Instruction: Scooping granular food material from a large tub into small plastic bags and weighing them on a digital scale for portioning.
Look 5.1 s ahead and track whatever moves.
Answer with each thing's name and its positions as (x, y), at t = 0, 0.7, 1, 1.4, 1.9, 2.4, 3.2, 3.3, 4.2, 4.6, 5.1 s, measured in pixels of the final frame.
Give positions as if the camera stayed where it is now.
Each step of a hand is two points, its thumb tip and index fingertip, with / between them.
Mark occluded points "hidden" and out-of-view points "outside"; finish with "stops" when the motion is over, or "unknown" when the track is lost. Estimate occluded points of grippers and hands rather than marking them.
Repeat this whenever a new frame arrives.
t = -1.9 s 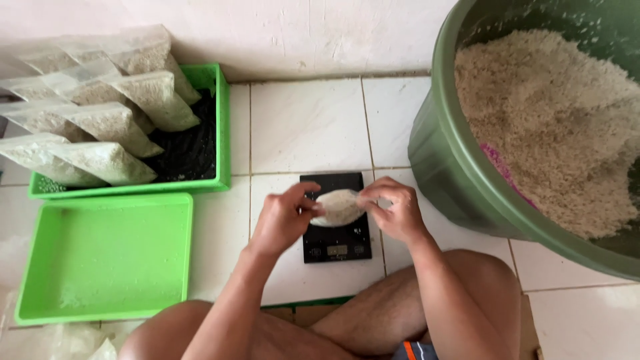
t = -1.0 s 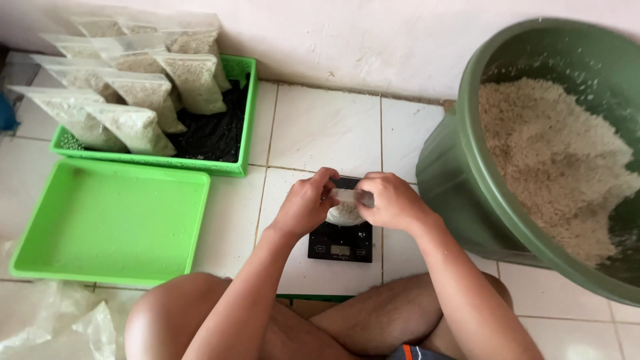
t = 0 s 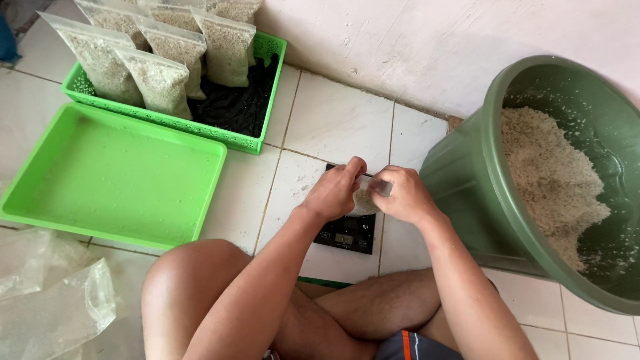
clear zip bag of grains: (363, 197) (362, 198) (361, 199) (365, 198) (366, 199) (372, 198) (373, 201) (373, 201) (375, 199) stops
left hand: (360, 189)/(361, 173) (362, 188)/(359, 171) (363, 189)/(357, 176) (364, 195)/(361, 173) (366, 192)/(361, 180) (367, 194)/(368, 179) (367, 193)/(366, 196) stops
right hand: (370, 195)/(372, 189) (366, 192)/(369, 185) (366, 192)/(368, 187) (375, 195)/(376, 189) (373, 193)/(374, 190) (388, 199)/(388, 193) (378, 196)/(378, 191) (380, 197)/(381, 191) (386, 198)/(385, 192) (402, 203)/(405, 183) (408, 202)/(414, 176)

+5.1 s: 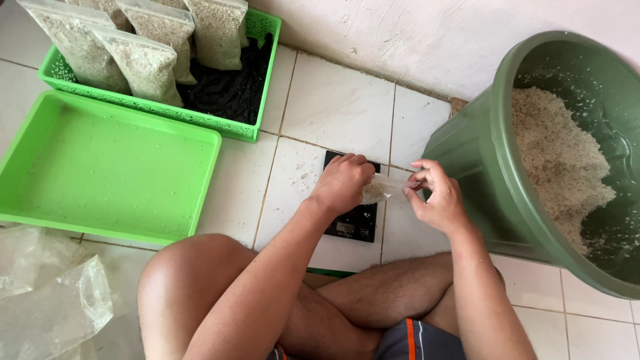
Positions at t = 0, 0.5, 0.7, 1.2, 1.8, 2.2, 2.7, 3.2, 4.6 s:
left hand: (367, 180)/(364, 182) (369, 183)/(365, 180) (370, 182)/(366, 183) (369, 182)/(366, 180) (370, 185)/(374, 162) (368, 183)/(374, 154) (367, 181)/(376, 154) (353, 177)/(363, 147) (361, 182)/(371, 158)
right hand: (408, 192)/(414, 164) (402, 193)/(412, 175) (400, 191)/(409, 171) (393, 191)/(402, 169) (387, 189)/(397, 170) (383, 186)/(389, 168) (395, 189)/(405, 168) (405, 196)/(428, 168) (391, 195)/(412, 172)

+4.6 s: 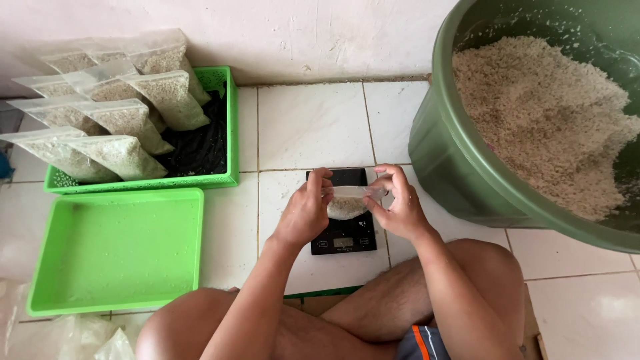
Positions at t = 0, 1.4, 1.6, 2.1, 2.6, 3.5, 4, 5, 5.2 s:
clear zip bag of grains: (346, 203) (351, 207) (352, 206) (342, 205) (450, 122) (489, 127) (490, 130) (493, 137) (499, 132)
left hand: (329, 198)/(329, 174) (338, 204)/(342, 197) (339, 204)/(340, 189) (345, 241)/(296, 182) (417, 174)/(400, 105) (457, 137)/(485, 103) (461, 135)/(487, 104) (459, 138)/(494, 108) (466, 137)/(499, 104)
right hand: (365, 201)/(376, 173) (359, 206)/(359, 184) (360, 204)/(361, 174) (359, 200)/(361, 191) (520, 119)/(557, 87) (515, 145)/(518, 146) (514, 146)/(537, 107) (538, 121)/(538, 120) (538, 121)/(553, 120)

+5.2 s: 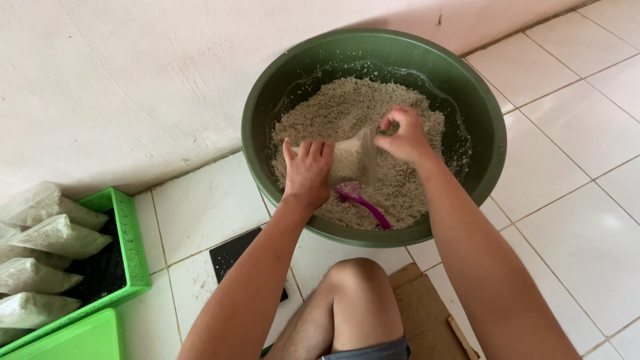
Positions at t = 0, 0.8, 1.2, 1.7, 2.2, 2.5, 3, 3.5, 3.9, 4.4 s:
clear zip bag of grains: (345, 160) (336, 146) (336, 145) (314, 137) (333, 150) (332, 151) (338, 153) (346, 161) stops
left hand: (320, 175)/(329, 142) (311, 171)/(317, 135) (313, 176)/(315, 136) (299, 137)/(320, 149) (320, 152)/(336, 166) (321, 153)/(336, 166) (324, 159)/(340, 167) (332, 167)/(346, 174) (332, 168)/(345, 175) (335, 171)/(347, 178)
right hand: (373, 138)/(385, 132) (374, 173)/(379, 160) (380, 167)/(383, 133) (376, 136)/(381, 139) (357, 153)/(365, 150) (364, 162)/(372, 150) (368, 141)/(376, 141) (378, 139)/(395, 75) (376, 133)/(388, 83) (370, 136)/(389, 78)

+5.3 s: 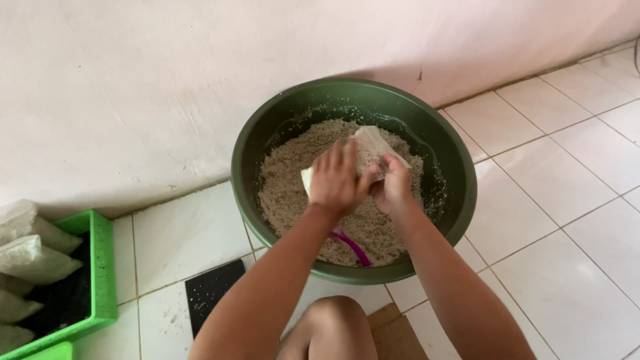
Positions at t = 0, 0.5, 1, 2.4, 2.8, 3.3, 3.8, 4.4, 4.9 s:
clear zip bag of grains: (362, 157) (379, 152) (375, 160) (330, 148) (323, 157) (317, 159) (335, 151) (341, 143) (329, 153)
left hand: (375, 169)/(350, 138) (373, 151)/(359, 127) (327, 164)/(317, 188) (317, 137)/(346, 148) (306, 141)/(333, 151) (295, 140)/(322, 151) (321, 131)/(342, 141) (358, 171)/(342, 175) (349, 179)/(328, 154)
right hand: (391, 150)/(381, 156) (395, 147)/(393, 154) (417, 150)/(400, 151) (358, 164)/(367, 152) (335, 179)/(341, 145) (355, 191)/(354, 172) (369, 186)/(362, 170) (346, 182)/(364, 161) (342, 194)/(354, 162)

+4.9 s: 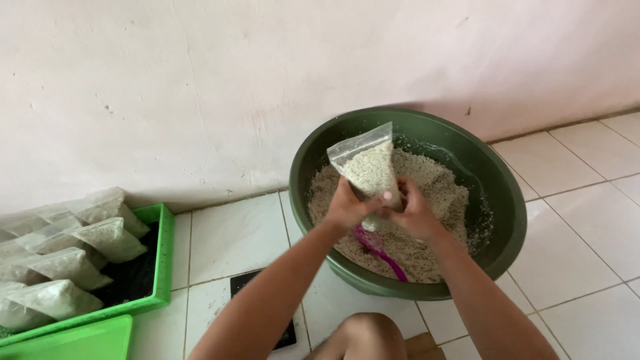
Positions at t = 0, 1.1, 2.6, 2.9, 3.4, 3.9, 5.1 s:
clear zip bag of grains: (368, 171) (371, 200) (376, 205) (380, 201) (342, 201) (244, 315) (115, 253)
left hand: (386, 195)/(367, 173) (372, 224)/(353, 210) (365, 229)/(354, 208) (374, 226)/(359, 207) (331, 193)/(315, 173) (236, 282)/(242, 279) (103, 239)/(98, 242)
right hand: (377, 209)/(390, 183) (401, 211)/(412, 199) (406, 190)/(411, 162) (393, 192)/(398, 188) (369, 171)/(359, 164) (250, 280)/(249, 272) unknown

